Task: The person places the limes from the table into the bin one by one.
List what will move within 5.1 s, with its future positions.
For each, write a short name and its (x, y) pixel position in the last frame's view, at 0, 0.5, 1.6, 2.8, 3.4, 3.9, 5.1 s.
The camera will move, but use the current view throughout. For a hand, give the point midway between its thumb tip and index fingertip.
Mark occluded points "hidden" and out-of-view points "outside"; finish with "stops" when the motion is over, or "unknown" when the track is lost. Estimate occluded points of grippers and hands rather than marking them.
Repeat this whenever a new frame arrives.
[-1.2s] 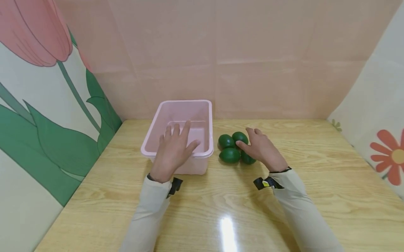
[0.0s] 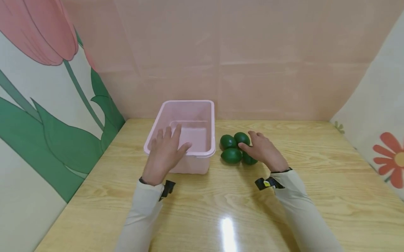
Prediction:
left hand: (192, 134) (187, 134) (178, 132) stops

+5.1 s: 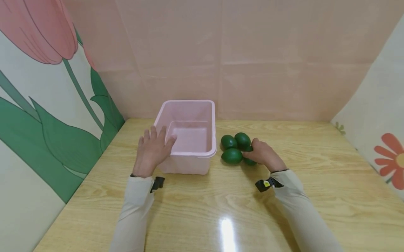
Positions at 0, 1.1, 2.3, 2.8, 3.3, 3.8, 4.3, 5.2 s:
green lime: (250, 157) (251, 157) (250, 153) (250, 152) (250, 150) (249, 148) stops
right hand: (255, 152) (255, 153) (255, 149) (255, 147) (255, 144) (255, 142) (255, 141) (254, 139)

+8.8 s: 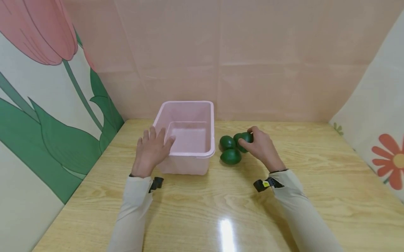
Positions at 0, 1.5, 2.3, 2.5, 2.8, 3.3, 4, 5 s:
green lime: (246, 141) (245, 139) (244, 138) (244, 137) (244, 137) (244, 136) (242, 135) (242, 133)

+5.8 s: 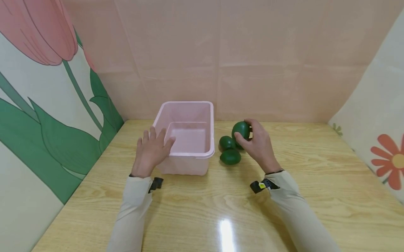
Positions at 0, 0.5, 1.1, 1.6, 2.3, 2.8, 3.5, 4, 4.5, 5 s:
green lime: (241, 131) (240, 130) (239, 129) (239, 127) (238, 128) (236, 128) (234, 126) (230, 127) (222, 130) (212, 131)
right hand: (248, 127) (247, 126) (247, 123) (248, 122) (246, 122) (244, 123) (241, 123) (237, 125) (229, 128) (222, 129)

